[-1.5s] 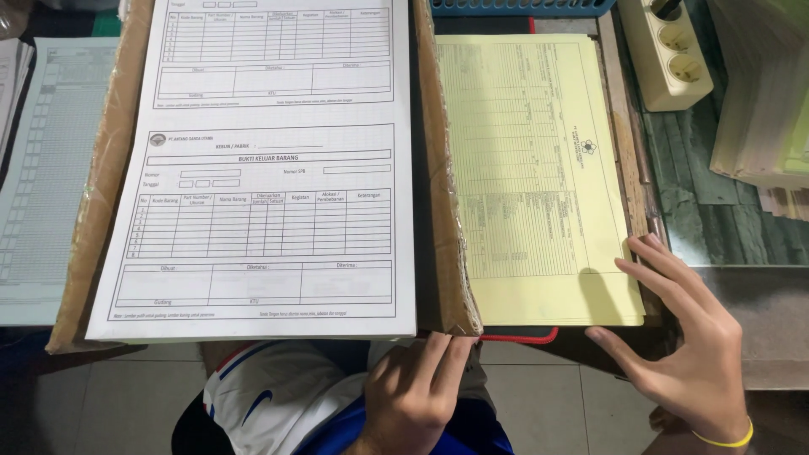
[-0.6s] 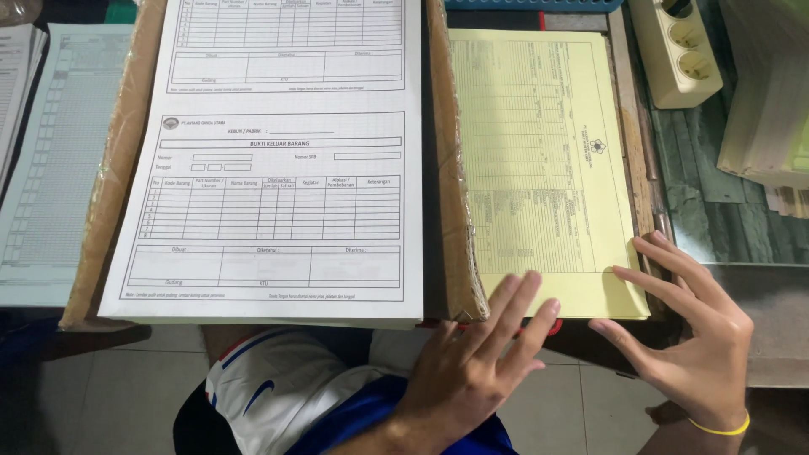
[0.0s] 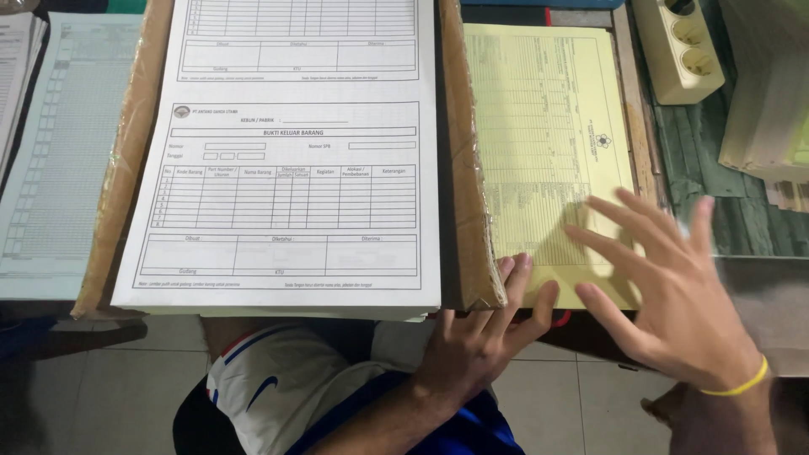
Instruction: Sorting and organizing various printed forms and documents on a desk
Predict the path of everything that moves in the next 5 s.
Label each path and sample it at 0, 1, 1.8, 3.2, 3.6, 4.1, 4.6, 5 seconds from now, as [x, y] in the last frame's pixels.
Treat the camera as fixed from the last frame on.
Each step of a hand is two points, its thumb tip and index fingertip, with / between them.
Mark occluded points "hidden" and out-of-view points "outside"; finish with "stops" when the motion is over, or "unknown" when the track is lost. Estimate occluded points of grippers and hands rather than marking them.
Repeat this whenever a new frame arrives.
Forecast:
white goods-issue form (Bukti Keluar Barang): [293, 99] [293, 99] [269, 137] [86, 350] [172, 293] [19, 268] outside outside
left hand: [549, 303]/[554, 282] [465, 425]/[489, 403] [127, 382]/[113, 406] outside outside outside outside outside
right hand: [580, 288]/[567, 234] [491, 132]/[506, 105] [478, 122]/[503, 111] outside [27, 149]/outside outside outside outside

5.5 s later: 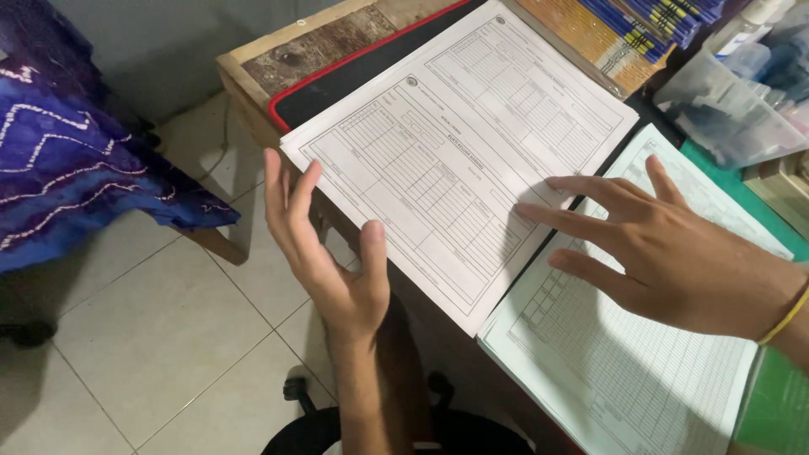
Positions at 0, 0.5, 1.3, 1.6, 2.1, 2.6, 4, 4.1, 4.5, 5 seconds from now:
white goods-issue form (Bukti Keluar Barang): [465, 149] [467, 145] [463, 141] [455, 136] stops
pale green grid form: outside outside outside outside outside outside outside [794, 443] [660, 352] [580, 290]
left hand: [365, 226]/[312, 168] [375, 223]/[316, 166] [355, 211]/[293, 149] [369, 229]/[298, 157] outside outside outside outside [497, 421]/outside outside/[535, 409]
right hand: [560, 264]/[520, 207] [577, 226]/[565, 164] [581, 221]/[573, 165] [581, 213]/[578, 157] [718, 242]/[710, 197] outside unknown

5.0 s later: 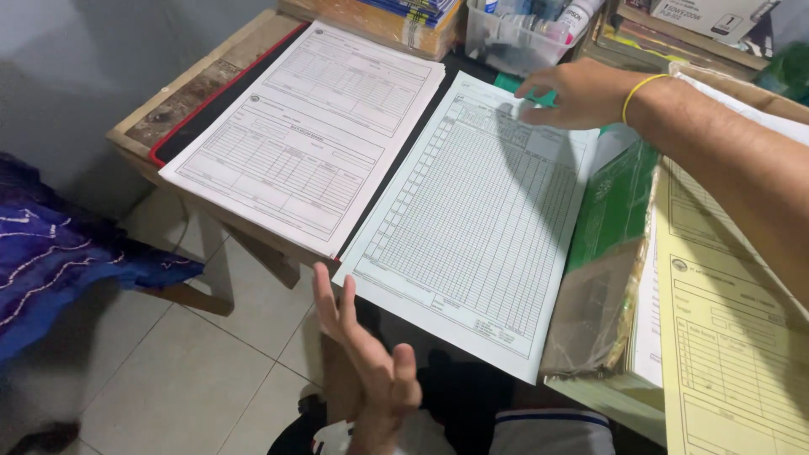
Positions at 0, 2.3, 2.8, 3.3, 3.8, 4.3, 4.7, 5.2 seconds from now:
pale green grid form: [470, 215] [482, 195] stops
yellow goods-issue form (Bukti Keluar Barang): [746, 303] outside outside outside outside outside outside outside
left hand: [408, 344]/[352, 280] outside outside outside outside outside outside outside
right hand: [521, 120]/[519, 99] outside unknown

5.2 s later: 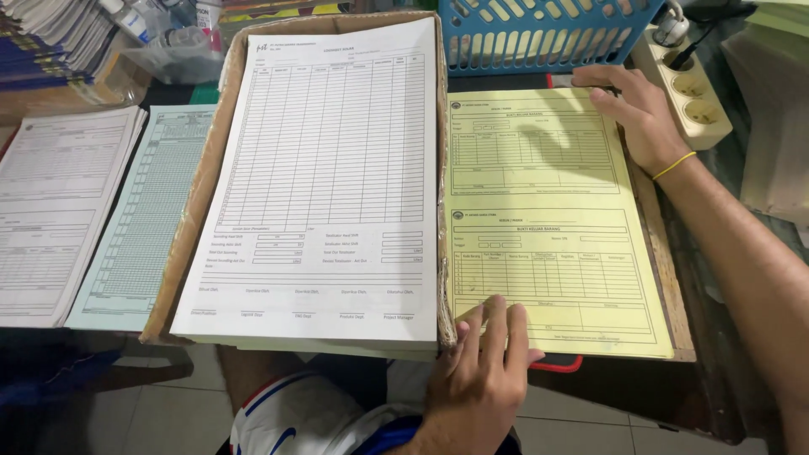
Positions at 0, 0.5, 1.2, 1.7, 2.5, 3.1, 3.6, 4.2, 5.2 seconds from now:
yellow goods-issue form (Bukti Keluar Barang): [546, 206] [550, 206] [539, 231] stops
white timesheet form with long table: [322, 171] [322, 171] [322, 171] [322, 171] [306, 176] [323, 226] [269, 278] [5, 322] outside
left hand: [546, 341]/[514, 309] [542, 349]/[519, 306] [505, 342]/[517, 323] [205, 439]/[204, 427] [133, 366]/[124, 357] outside outside outside outside
right hand: [595, 94]/[575, 74] [600, 90]/[571, 79] [584, 99]/[561, 86] [636, 80]/[616, 69] [335, 390]/[317, 337] [405, 394]/[351, 416] [373, 430]/[366, 388] outside [16, 309]/outside

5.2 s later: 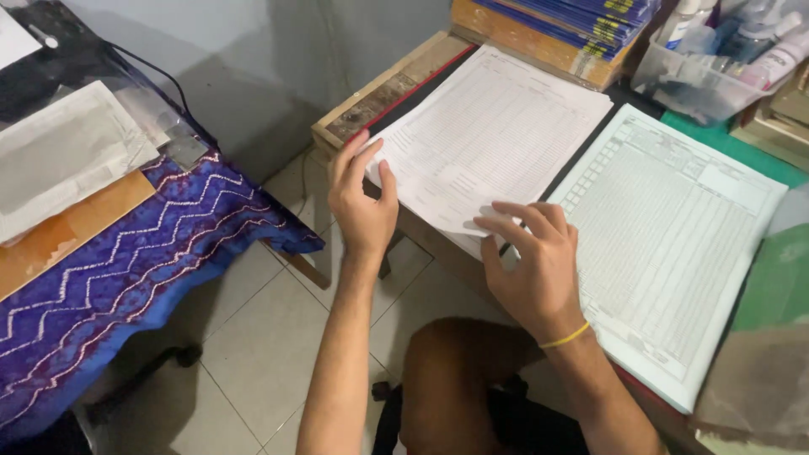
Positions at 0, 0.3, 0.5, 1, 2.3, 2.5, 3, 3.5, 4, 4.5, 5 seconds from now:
white timesheet form with long table: [487, 142] [481, 148] [484, 146] [485, 149] [463, 145] stops
pale green grid form: outside outside outside outside outside outside outside [709, 267] [612, 249] [642, 243] [635, 240]
left hand: [379, 163]/[380, 143] [380, 162]/[369, 135] [373, 166]/[375, 144] [382, 164]/[386, 150] outside outside outside outside [536, 294]/[548, 296] [546, 302]/[576, 290] [670, 150]/[677, 112]
right hand: [491, 239]/[478, 228] [471, 253]/[475, 230] [462, 258]/[472, 231] [466, 256]/[478, 232] outside outside outside outside [726, 408]/[693, 396] [725, 402]/[696, 413] [715, 415]/[691, 435]

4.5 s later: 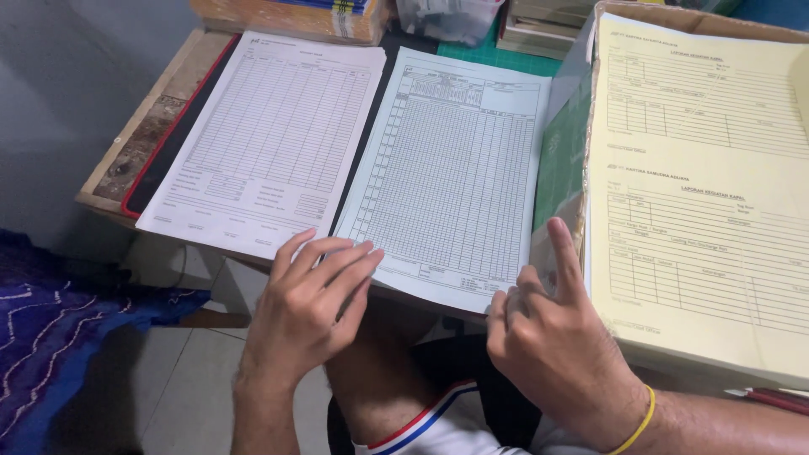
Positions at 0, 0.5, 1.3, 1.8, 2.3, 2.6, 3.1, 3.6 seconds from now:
yellow lined report form (Laporan Kegiatan Kapal): [708, 177] [708, 177] [708, 177] [690, 180] [668, 196] [679, 202] [763, 291] outside
left hand: [364, 276]/[380, 255] [435, 79]/[432, 39] [491, 87]/[490, 38] [700, 355]/[748, 328] [686, 364]/[735, 380] [800, 390]/outside outside outside
right hand: [525, 296]/[514, 312] [527, 306]/[521, 330] [533, 381]/[532, 364] outside outside outside outside outside

